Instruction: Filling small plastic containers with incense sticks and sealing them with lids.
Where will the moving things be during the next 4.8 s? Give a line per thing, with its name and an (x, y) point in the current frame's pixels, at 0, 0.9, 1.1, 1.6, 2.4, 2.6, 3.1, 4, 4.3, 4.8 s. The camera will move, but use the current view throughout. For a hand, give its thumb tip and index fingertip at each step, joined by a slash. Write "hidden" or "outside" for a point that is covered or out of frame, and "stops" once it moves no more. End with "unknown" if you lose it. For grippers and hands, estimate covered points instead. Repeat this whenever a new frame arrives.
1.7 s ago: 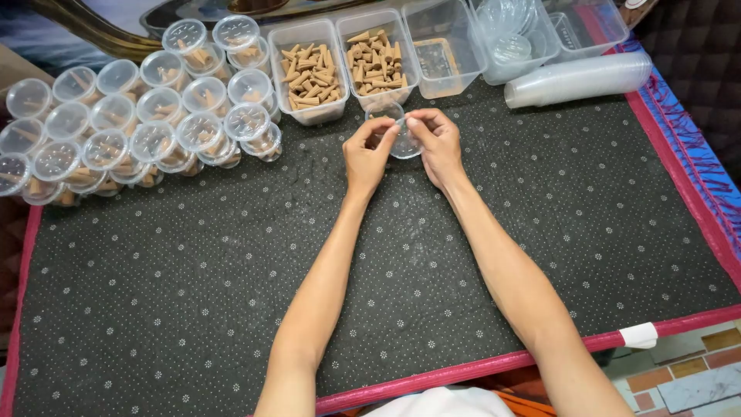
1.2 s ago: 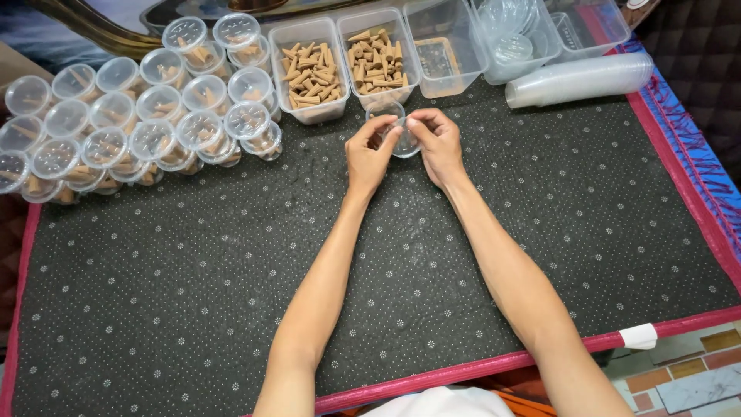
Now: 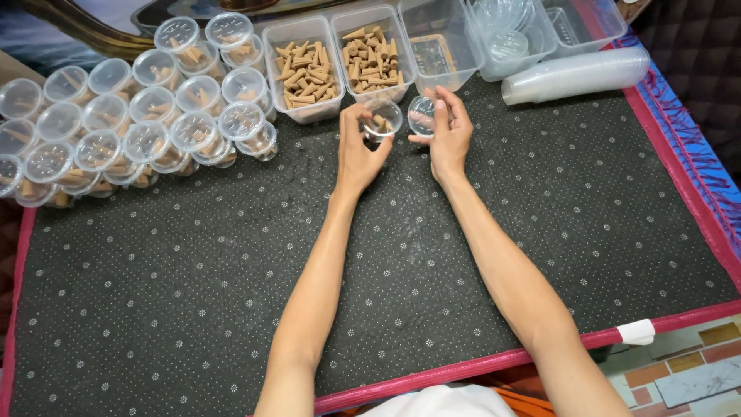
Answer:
small clear plastic cup: (380, 120) (378, 126) (379, 124) (380, 121) (384, 131) stops
clear round plastic lid: (423, 117) (392, 118) (393, 113) (381, 116) (385, 128) (387, 131) (380, 128) (384, 132) stops
left hand: (392, 137)/(370, 120) (397, 136)/(375, 109) (398, 131)/(374, 101) (378, 122)/(364, 100) (374, 121)/(377, 108) (376, 123)/(379, 109) (371, 117)/(366, 109) (373, 117)/(370, 110) (379, 124)/(366, 98) (383, 125)/(380, 110)
right hand: (441, 103)/(438, 86) (393, 124)/(384, 103) (400, 118)/(397, 88) (381, 133)/(396, 102) (376, 144)/(387, 106) (374, 148)/(387, 104) (381, 136)/(389, 112) (377, 148)/(385, 113) (383, 139)/(390, 112) (379, 150)/(388, 110)

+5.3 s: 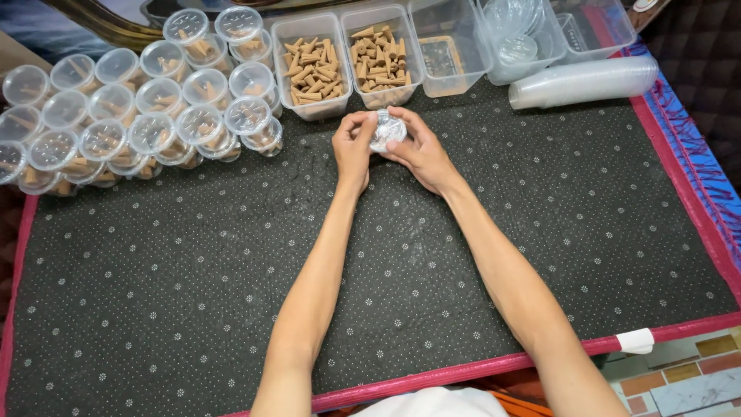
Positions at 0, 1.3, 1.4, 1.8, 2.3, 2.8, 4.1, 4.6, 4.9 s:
small clear plastic cup: (387, 134) (386, 127) (389, 128) (390, 129) (398, 131) (395, 130) (150, 58) (145, 48) (149, 46)
clear round plastic lid: (387, 132) (387, 123) (389, 125) (391, 125) (399, 127) (396, 126) (148, 47) (143, 36) (142, 35)
left hand: (374, 116)/(373, 116) (378, 114)/(373, 103) (379, 113)/(376, 107) (376, 120)/(373, 98) (389, 123)/(387, 103) (386, 121)/(385, 103) (133, 48)/(133, 35) (144, 42)/(128, 24) (346, 74)/(349, 63)
right hand: (382, 144)/(390, 110) (384, 134)/(399, 102) (382, 140)/(395, 103) (388, 136)/(397, 108) (387, 146)/(399, 107) (382, 145)/(395, 103) (160, 40)/(146, 24) (188, 32)/(171, 10) (355, 78)/(341, 64)

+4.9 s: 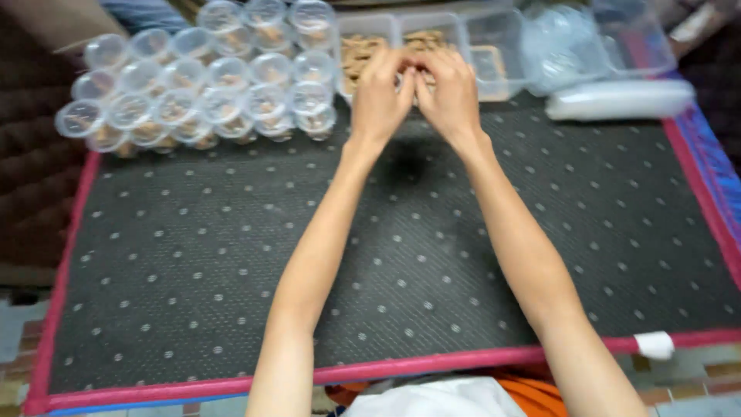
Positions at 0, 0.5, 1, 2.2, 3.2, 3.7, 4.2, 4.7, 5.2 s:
small clear plastic cup: hidden hidden (562, 105) (420, 121) (421, 121) (420, 122) (417, 124) (416, 124) (424, 123)
brown incense cone: hidden hidden hidden hidden hidden (426, 90) (416, 121) stops
left hand: (411, 71)/(415, 61) (575, 128)/(556, 95) (561, 124)/(557, 94) (423, 141)/(407, 119) (428, 138)/(404, 121) (431, 138)/(408, 111) (425, 142)/(410, 108) stops
right hand: (418, 75)/(407, 61) (578, 132)/(586, 104) (576, 134)/(596, 101) (576, 126)/(593, 98) (417, 51)/(417, 56) (431, 96)/(423, 86) (415, 123)/(404, 110) (414, 124)/(402, 110) (427, 43)/(418, 38)

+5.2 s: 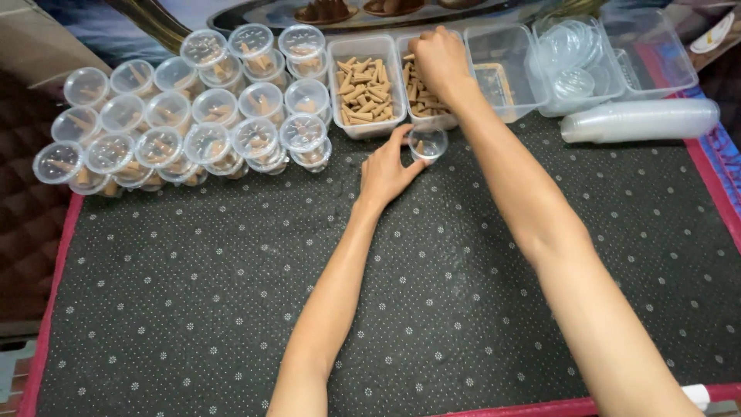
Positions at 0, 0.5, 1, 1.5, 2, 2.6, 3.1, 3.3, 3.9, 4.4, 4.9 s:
right hand: (428, 56)/(418, 51) (421, 51)/(422, 48) (432, 127)/(432, 120) (426, 138)/(426, 134) (430, 118)/(428, 116) (426, 57)/(424, 61) (442, 89)/(435, 73) (439, 134)/(429, 126) (427, 149)/(424, 145) (425, 129)/(424, 128) (420, 51)/(420, 52)

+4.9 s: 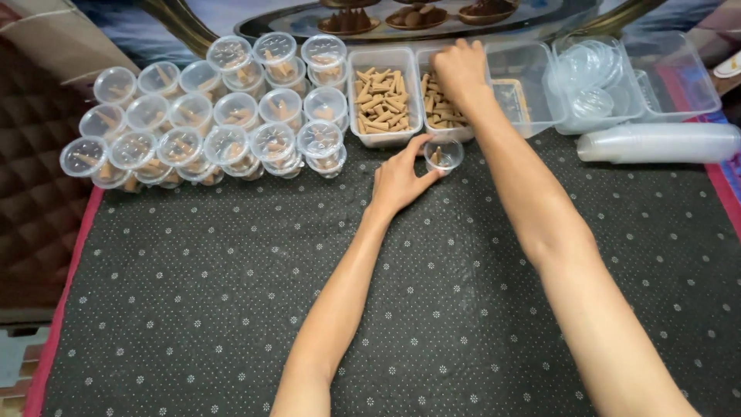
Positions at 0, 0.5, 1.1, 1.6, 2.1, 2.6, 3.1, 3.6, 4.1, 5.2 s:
small clear plastic cup: (442, 154) (444, 156) (443, 156) (507, 160) (570, 154) (569, 153) (561, 162) (434, 166) (429, 160) (429, 160)
clear round plastic lid: hidden hidden hidden hidden hidden hidden (657, 57) (475, 145) (448, 175) (450, 179)
left hand: (442, 171)/(432, 136) (443, 173)/(432, 138) (444, 175)/(435, 138) (508, 178)/(503, 143) (569, 169)/(563, 136) (566, 169)/(559, 137) (557, 180)/(554, 144) (434, 183)/(421, 149) (420, 165)/(416, 154) (442, 169)/(442, 162)
right hand: (442, 67)/(442, 69) (442, 63)/(448, 58) (459, 159)/(451, 154) (524, 163)/(514, 161) (617, 117)/(605, 118) (608, 76)/(619, 64) (662, 78)/(672, 61) (501, 146)/(496, 130) (468, 164)/(464, 158) (458, 160)/(460, 152)

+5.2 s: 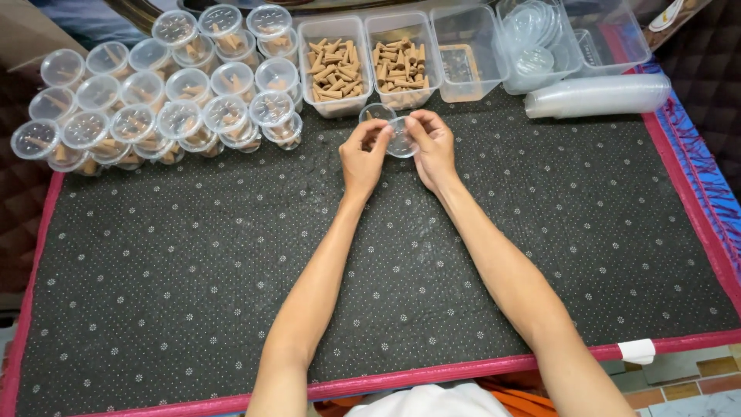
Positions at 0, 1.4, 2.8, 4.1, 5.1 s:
right hand: (407, 119)/(410, 111) (404, 121)/(406, 116) (404, 122)/(405, 116) (404, 123)/(406, 115) (400, 128)/(396, 118)

